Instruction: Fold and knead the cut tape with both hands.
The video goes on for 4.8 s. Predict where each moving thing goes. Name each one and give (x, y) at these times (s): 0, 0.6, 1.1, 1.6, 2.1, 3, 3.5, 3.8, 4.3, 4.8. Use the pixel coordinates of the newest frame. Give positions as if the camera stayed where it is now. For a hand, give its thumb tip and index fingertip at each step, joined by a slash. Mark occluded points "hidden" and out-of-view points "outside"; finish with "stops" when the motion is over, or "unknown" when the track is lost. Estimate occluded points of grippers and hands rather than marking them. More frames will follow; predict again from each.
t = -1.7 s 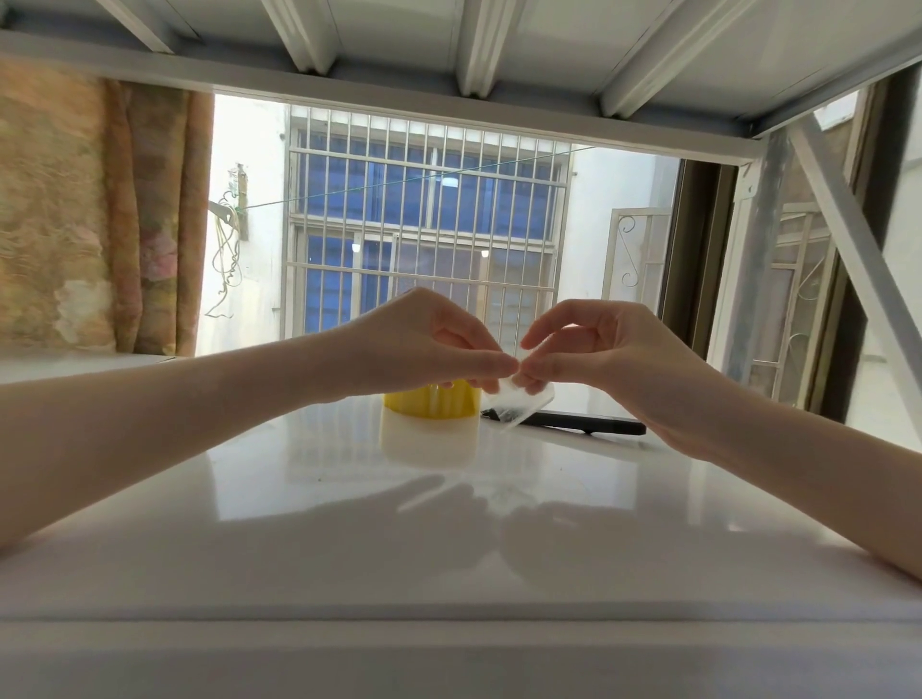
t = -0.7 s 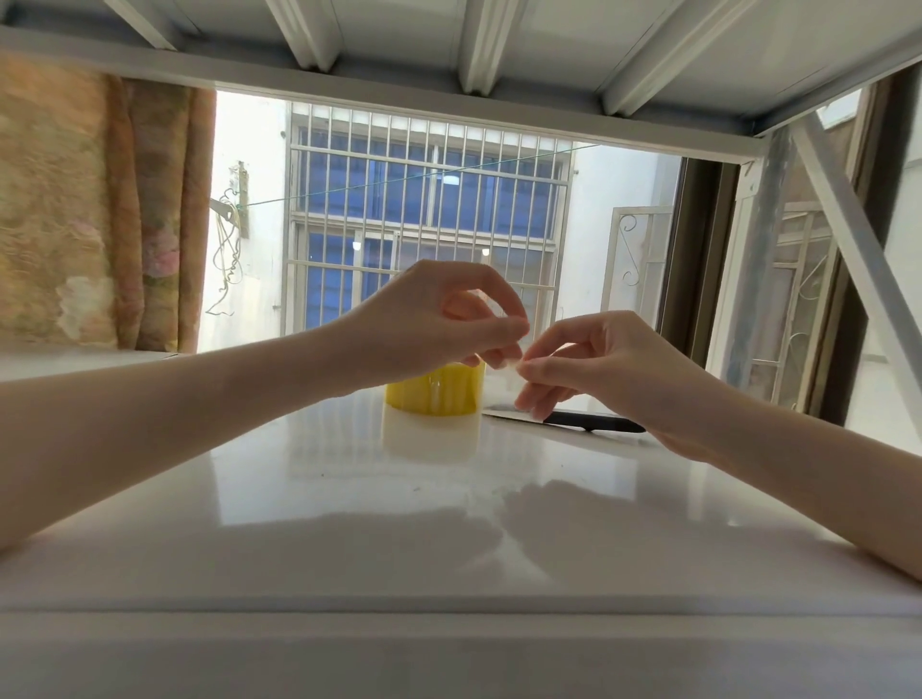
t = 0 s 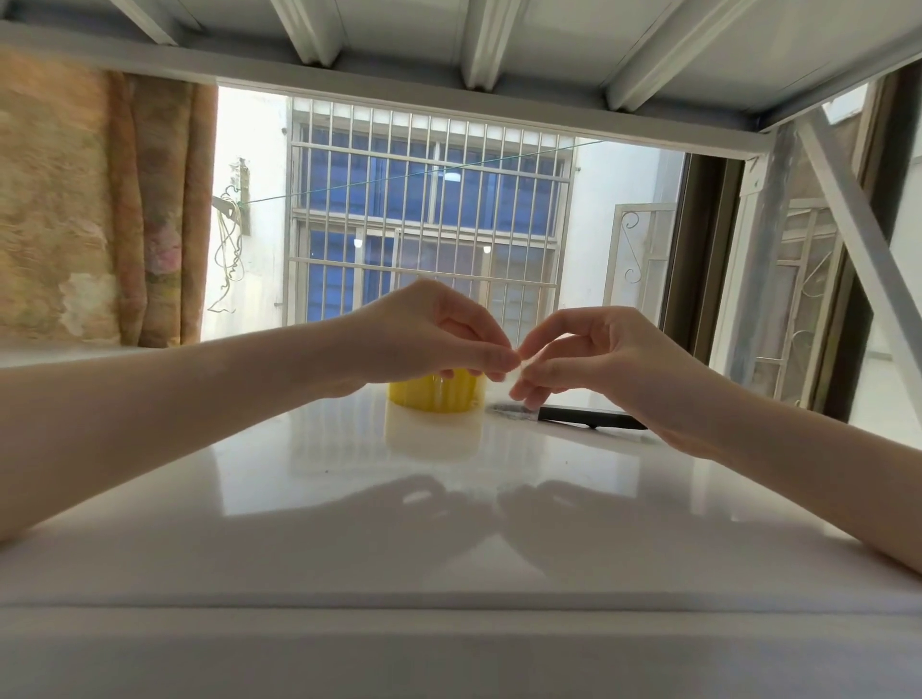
small piece of clear tape: (514, 386) (520, 362) (518, 366) (513, 377) (513, 376) (509, 386) (513, 393) (518, 381) (512, 380) (516, 372)
left hand: (522, 358)/(523, 363) (521, 355)/(532, 344) (520, 348)/(521, 331) (527, 367)/(530, 301) (526, 355)/(533, 346) (533, 374)/(526, 372) (521, 385)/(522, 382) (516, 363)/(523, 371) (511, 381)/(501, 340) (518, 369)/(519, 366)
right hand: (518, 375)/(512, 366) (527, 363)/(520, 352) (533, 347)/(514, 348) (522, 366)/(515, 360) (525, 365)/(519, 363) (517, 358)/(508, 365) (516, 382)/(513, 360) (515, 370)/(514, 371) (516, 376)/(503, 367) (522, 366)/(512, 365)

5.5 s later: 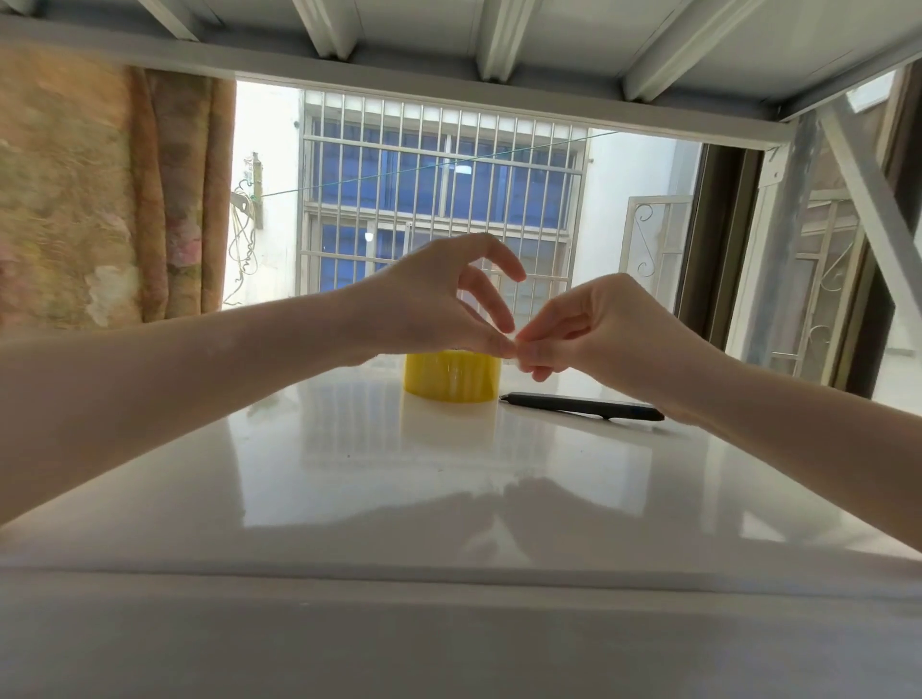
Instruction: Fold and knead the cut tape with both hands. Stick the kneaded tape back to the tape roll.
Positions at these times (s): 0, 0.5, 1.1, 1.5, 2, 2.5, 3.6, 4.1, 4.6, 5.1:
small piece of clear tape: (514, 347) (370, 322) (228, 346) (238, 372) (242, 368) hidden hidden hidden hidden hidden
yellow tape roll: (451, 375) (451, 375) (451, 375) (451, 375) (451, 375) (455, 370) (475, 351) (501, 329) (485, 342) (458, 342)
left hand: (528, 353)/(533, 282) (378, 319)/(380, 326) (238, 338)/(229, 342) (243, 367)/(232, 371) (249, 322)/(250, 330) (401, 332)/(406, 338) (433, 318)/(420, 340) (444, 283)/(426, 315) (449, 301)/(418, 304) (450, 316)/(411, 310)
right hand: (509, 348)/(504, 343) (365, 321)/(378, 341) (239, 346)/(244, 363) (243, 367)/(264, 366) (265, 306)/(261, 321) (455, 357)/(442, 342) (438, 351)/(442, 321) (450, 324)/(463, 277) (435, 331)/(453, 309) (429, 355)/(445, 339)

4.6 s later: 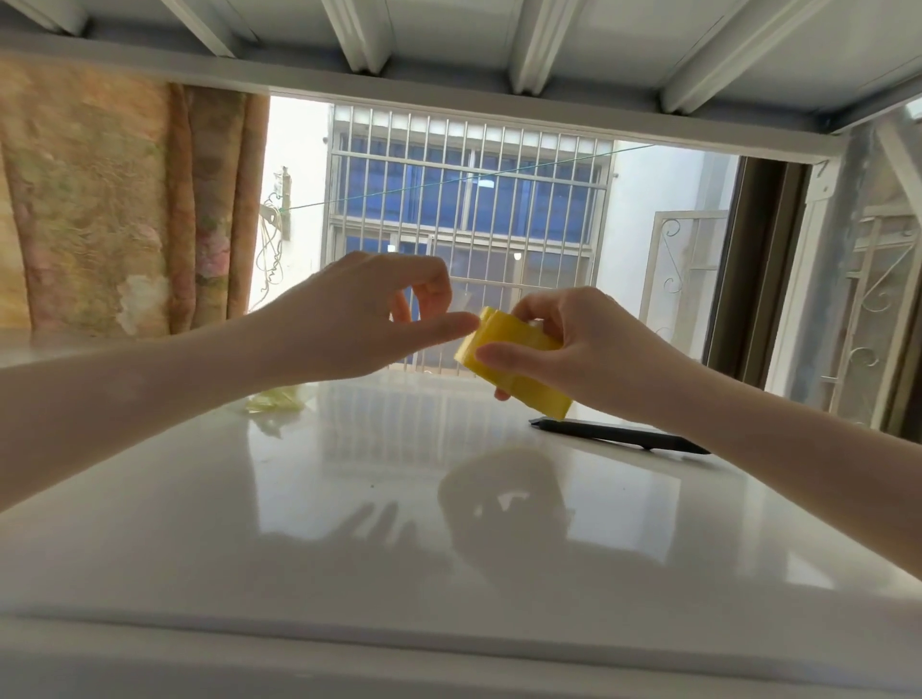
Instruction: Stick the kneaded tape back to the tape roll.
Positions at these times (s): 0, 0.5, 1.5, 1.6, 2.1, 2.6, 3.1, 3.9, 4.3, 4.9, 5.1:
yellow tape roll: (517, 363) (483, 361) (472, 375) (476, 373) (497, 372) (493, 377) (484, 380) (476, 380) (488, 375) (464, 376) (468, 372)
left hand: (482, 320)/(448, 322) (484, 337)/(441, 329) (459, 323)/(444, 339) (454, 338)/(441, 342) (429, 330)/(463, 315) (468, 323)/(480, 306) (446, 349)/(452, 341) (416, 325)/(430, 335) (456, 299)/(467, 303) (442, 302)/(426, 323) (444, 286)/(418, 305)
right hand: (466, 351)/(484, 327) (460, 377)/(475, 359) (455, 392)/(466, 370) (458, 387)/(469, 366) (471, 367)/(468, 342) (450, 377)/(470, 346) (443, 389)/(462, 356) (433, 382)/(464, 356) (445, 368)/(472, 343) (458, 375)/(457, 368) (462, 371)/(449, 355)

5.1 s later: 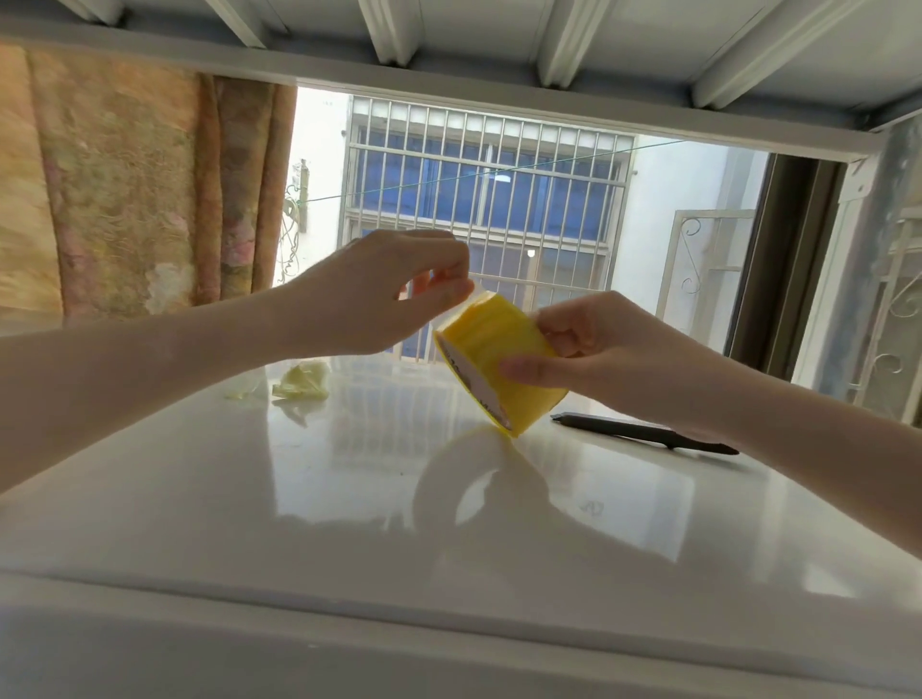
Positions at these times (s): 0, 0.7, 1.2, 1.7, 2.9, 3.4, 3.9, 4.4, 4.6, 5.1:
yellow tape roll: (501, 363) (512, 362) (505, 360) (513, 363) (523, 373) stops
left hand: (472, 278)/(445, 297) (556, 208)/(512, 222) (511, 270)/(498, 218) (521, 268)/(505, 237) (549, 332)/(565, 245) (541, 331)/(566, 234) (515, 316)/(517, 304) (510, 322)/(515, 313) (514, 322)/(517, 312) (518, 309)/(516, 305)
right hand: (490, 364)/(475, 348) (480, 310)/(498, 314) (487, 326)/(494, 312) (500, 321)/(493, 318) (520, 317)/(530, 284) (520, 311)/(539, 294) (526, 313)/(529, 304) (532, 322)/(532, 309) (531, 316)/(533, 309) (535, 306)/(537, 310)

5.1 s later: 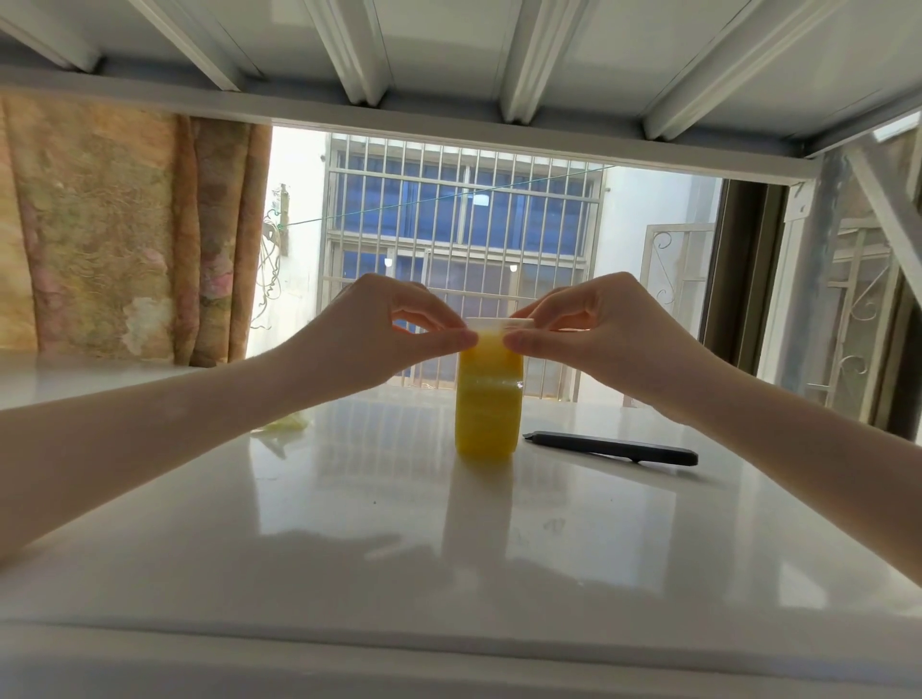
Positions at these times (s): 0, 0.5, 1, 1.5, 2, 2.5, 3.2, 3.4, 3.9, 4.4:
left hand: (483, 339)/(481, 335) (489, 322)/(473, 339) (489, 326)/(472, 337) (480, 328)/(453, 342) (470, 348)/(465, 314) (489, 322)/(474, 306) (504, 319)/(474, 304) (490, 318)/(468, 301) (459, 311)/(469, 312) (481, 360)/(490, 332)
right hand: (499, 336)/(501, 338) (493, 319)/(505, 339) (482, 324)/(507, 339) (480, 330)/(526, 323) (484, 330)/(516, 292) (479, 327)/(505, 284) (498, 315)/(505, 293) (493, 307)/(503, 291) (520, 320)/(483, 302) (520, 323)/(483, 305)

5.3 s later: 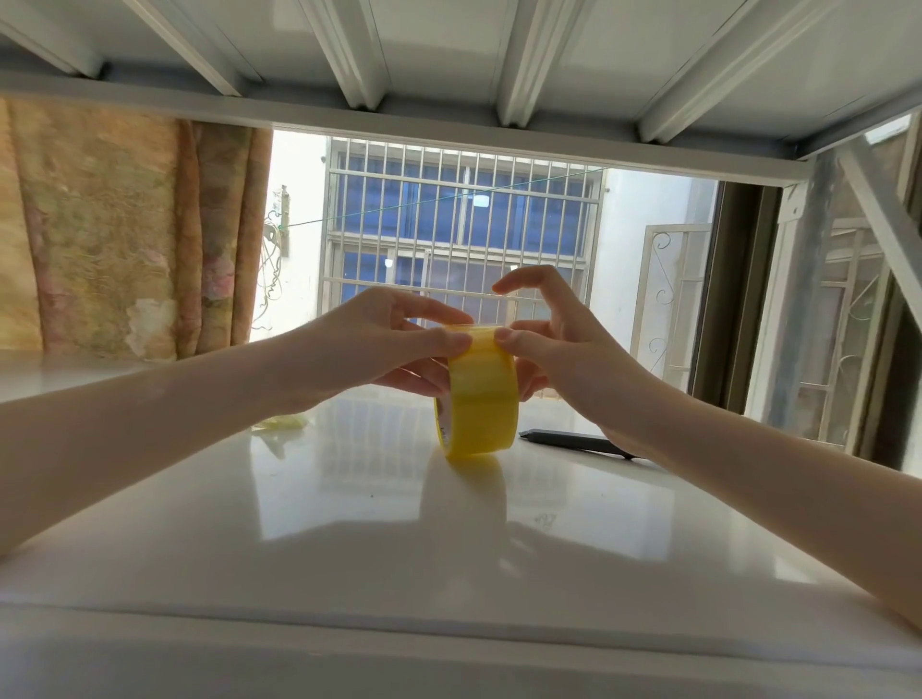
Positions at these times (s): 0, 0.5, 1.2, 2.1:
yellow tape roll: (478, 392) (488, 389) (511, 383) (520, 427)
left hand: (475, 339)/(484, 318) (477, 328)/(486, 317) (475, 343)/(474, 354) (462, 390)/(451, 394)
right hand: (494, 319)/(488, 286) (469, 331)/(484, 281) (475, 399)/(472, 289) (491, 461)/(463, 354)

